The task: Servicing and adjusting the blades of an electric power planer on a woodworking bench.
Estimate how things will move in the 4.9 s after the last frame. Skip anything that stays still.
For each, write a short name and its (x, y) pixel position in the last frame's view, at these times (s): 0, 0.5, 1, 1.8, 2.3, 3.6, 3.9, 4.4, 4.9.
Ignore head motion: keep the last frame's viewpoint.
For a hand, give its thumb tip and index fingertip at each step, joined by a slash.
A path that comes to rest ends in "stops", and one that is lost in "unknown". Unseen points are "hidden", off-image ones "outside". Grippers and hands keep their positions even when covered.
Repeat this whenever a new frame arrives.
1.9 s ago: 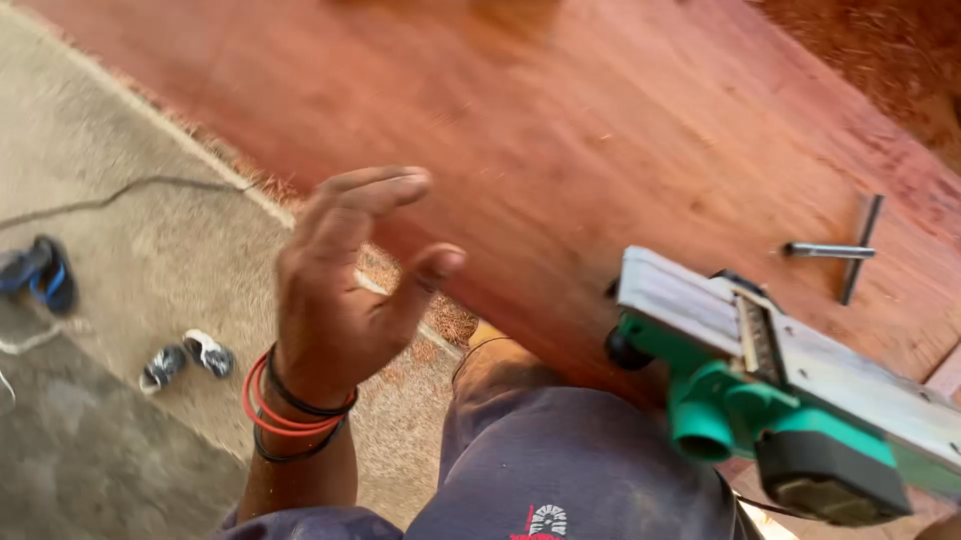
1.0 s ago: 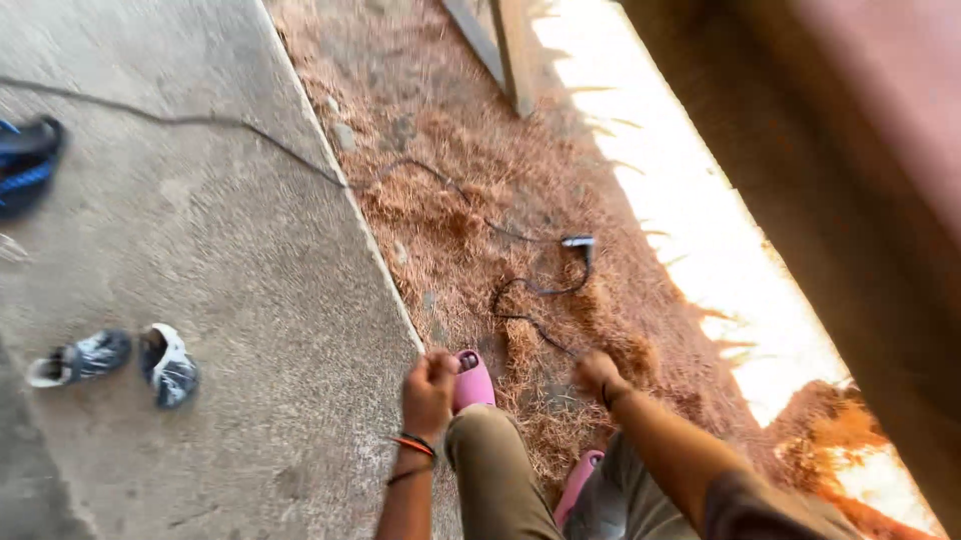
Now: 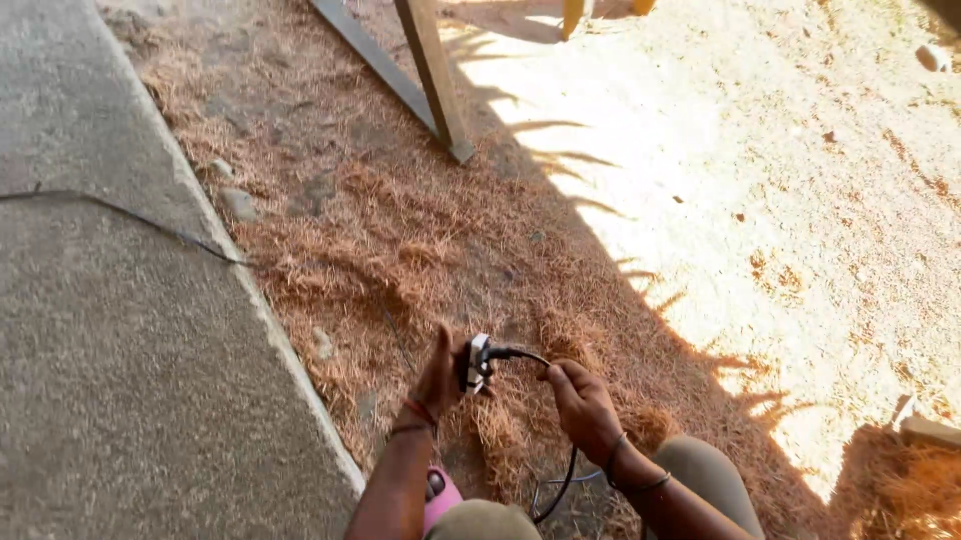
black power plug with cord: (506, 354) (543, 328) (497, 291) hidden hidden hidden hidden hidden hidden
extension cord socket: (475, 364) (398, 345) (362, 307) hidden hidden hidden hidden hidden hidden
left hand: (454, 328)/(499, 353) (380, 328)/(387, 337) (345, 410)/(348, 406) unknown
right hand: (550, 377)/(538, 385) (559, 365)/(563, 359) (442, 492)/(437, 479) unknown

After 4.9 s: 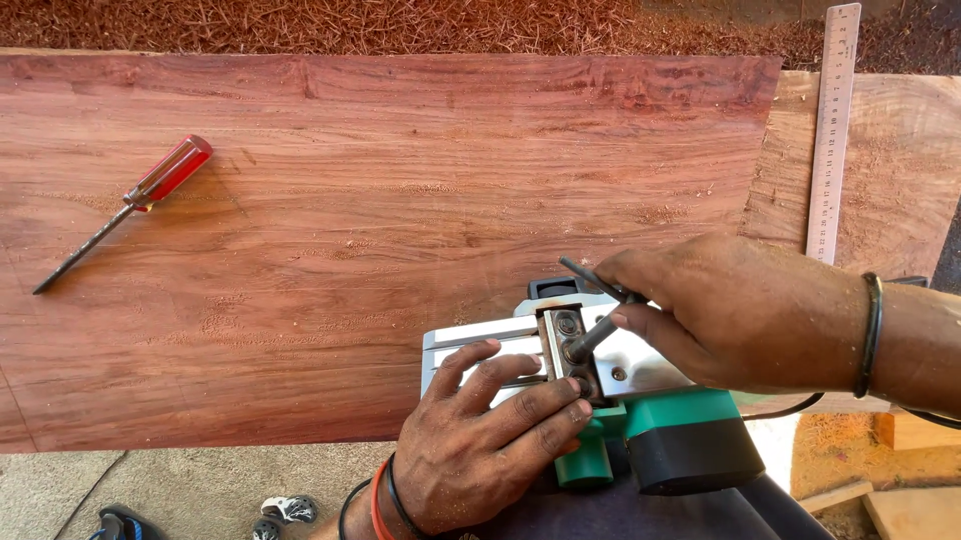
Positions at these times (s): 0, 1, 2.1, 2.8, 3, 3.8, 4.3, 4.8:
green electric planer: (634, 390) (633, 389) (632, 387) (616, 367) (616, 375) (628, 390) (640, 394) (640, 399)
metal T-handle socket wrench: (604, 322) (612, 350) (626, 347) (615, 183) (608, 189) stops
left hand: (569, 444)/(585, 408) (569, 447)/(577, 409) (571, 447)/(577, 411) (572, 424)/(543, 286) (574, 416)/(543, 294) (561, 408)/(528, 311) (557, 408)/(524, 312) (552, 418)/(524, 309)
right hand: (617, 325)/(590, 280) (633, 362)/(613, 327) (671, 373)/(641, 366) (635, 196)/(640, 165) (632, 325)/(616, 293) (618, 422)/(586, 379) (608, 430)/(572, 368) (607, 432)/(563, 355)

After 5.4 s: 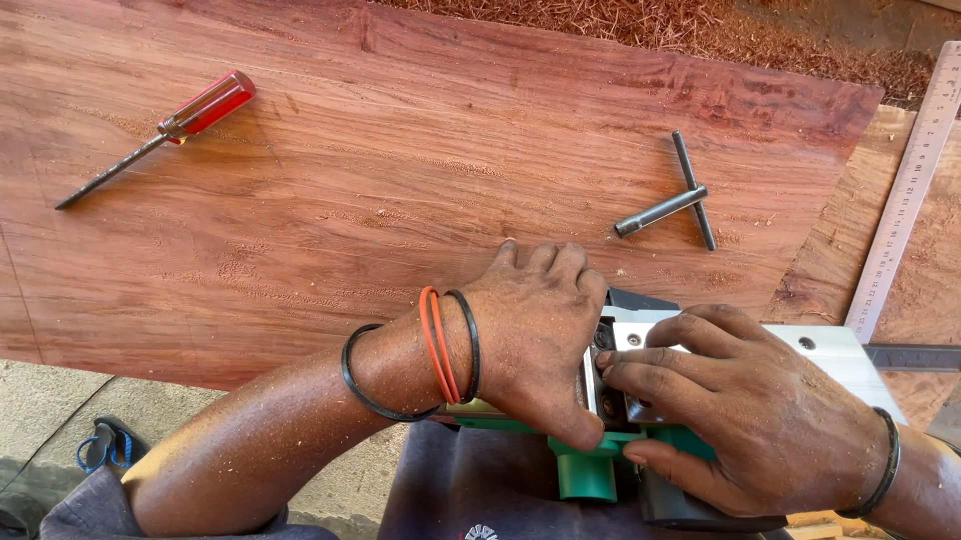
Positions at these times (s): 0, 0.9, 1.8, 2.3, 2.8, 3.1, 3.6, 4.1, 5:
green electric planer: (643, 405) (647, 401) (648, 399) (643, 400) (646, 400) (647, 399) (664, 398) (657, 397) (672, 404)
left hand: (580, 433)/(568, 299) (583, 434)/(563, 295) (581, 432)/(559, 286) (579, 433)/(561, 286) (581, 436)/(559, 284) (580, 433)/(561, 286) (582, 430)/(570, 277) (580, 434)/(570, 282) (566, 463)/(610, 405)
right hand: (638, 459)/(605, 371) (637, 457)/(605, 368) (637, 454)/(605, 371) (632, 453)/(605, 391) (634, 452)/(614, 401) (635, 452)/(621, 406) (642, 444)/(636, 405) (638, 436)/(632, 402) (655, 425)/(639, 380)

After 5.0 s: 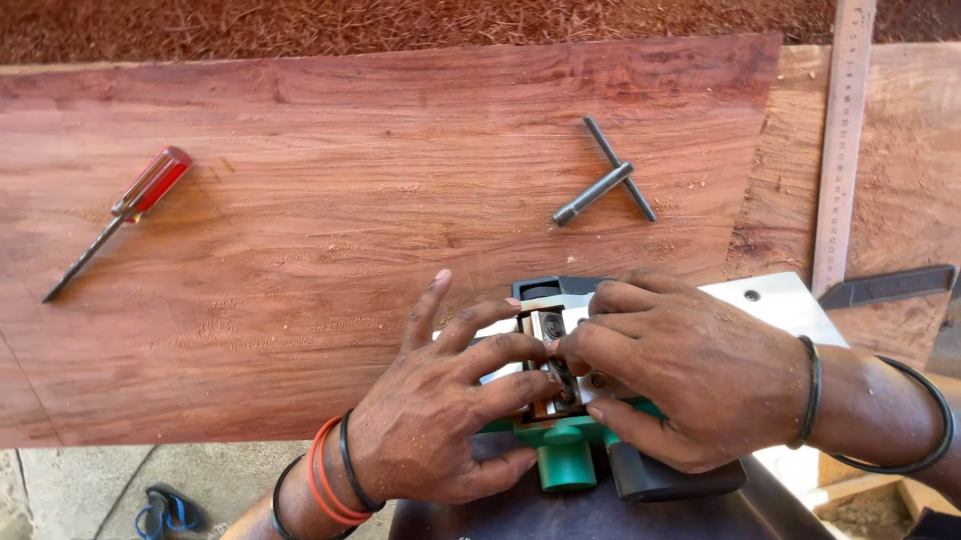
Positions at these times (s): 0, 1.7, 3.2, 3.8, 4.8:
green electric planer: (613, 387) (616, 394) (591, 432) (582, 440) (586, 439)
steel try square ruler: (839, 165) hidden (611, 262) (610, 259) (601, 260)
left hand: (525, 463)/(555, 399) (526, 443)/(561, 391) (507, 453)/(511, 433) (506, 462)/(513, 437) (510, 461)/(517, 439)

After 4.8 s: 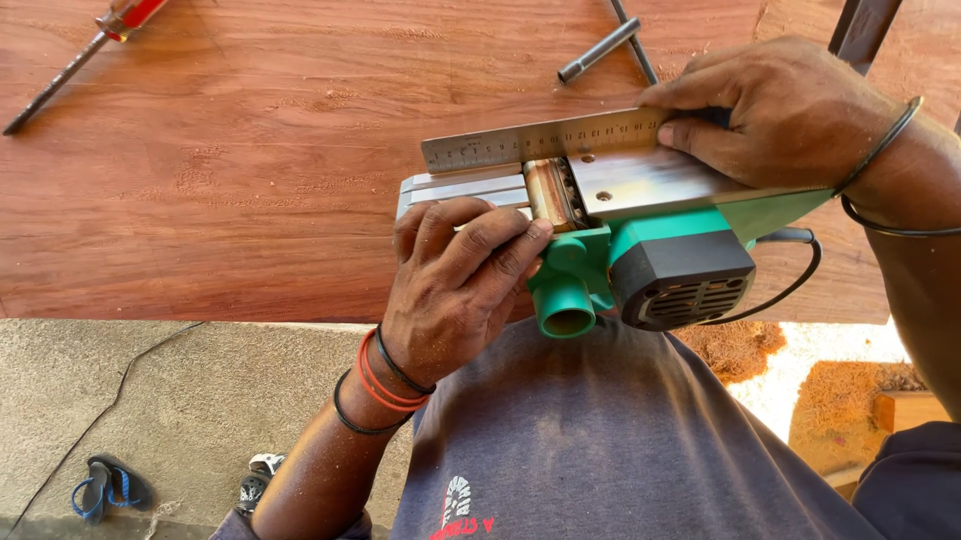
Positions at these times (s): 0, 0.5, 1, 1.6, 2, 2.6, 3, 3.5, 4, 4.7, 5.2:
green electric planer: (616, 228) (621, 229) (617, 230) (616, 222) (630, 224) (619, 221) (618, 212) (594, 193) (595, 186) (584, 180) (587, 181)
metal T-handle socket wrench: (611, 42) (611, 42) (611, 42) (611, 42) (611, 42) (611, 42) (607, 54) (594, 43) (570, 117) (596, 136) (565, 110)
steel try square ruler: (616, 132) (612, 125) (610, 126) (617, 122) (880, 12) (812, 19) outside stops
left hand: (532, 272)/(546, 228) (536, 262)/(548, 226) (537, 258)/(541, 225) (535, 255)/(544, 214) (529, 262)/(537, 217) (530, 290)/(572, 205) (538, 277)/(547, 219) (524, 246)/(534, 218) (535, 247)/(543, 226) (527, 239)/(536, 213) (526, 239)/(539, 205)
right hand: (675, 134)/(652, 104) (670, 131)/(648, 97) (666, 133)/(635, 109) (672, 124)/(645, 94) outside (796, 34)/(817, 19) (618, 35)/(654, 27) (622, 42)/(612, 17) (588, 120)/(600, 118) (656, 144)/(622, 151) (599, 137)/(582, 129)

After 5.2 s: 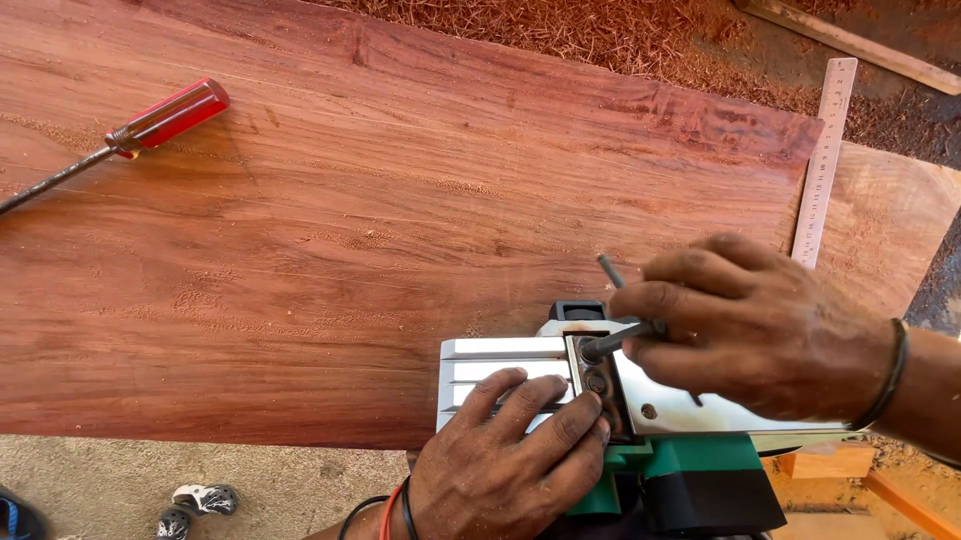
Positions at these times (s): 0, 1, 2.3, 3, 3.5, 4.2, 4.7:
metal T-handle socket wrench: (631, 330) (626, 326) (631, 350) (646, 328) (654, 355) (640, 368) (679, 216)
left hand: (580, 464)/(597, 431) (578, 464)/(595, 429) (577, 461)/(598, 430) (579, 465)/(600, 430) (579, 460)/(601, 429) (578, 460)/(600, 429) (605, 462)/(618, 433)
right hand: (657, 358)/(643, 349) (657, 337)/(615, 283) (672, 342)/(629, 338) (667, 360)/(670, 346) (674, 371)/(646, 326) (664, 381)/(638, 363) (680, 218)/(689, 197)

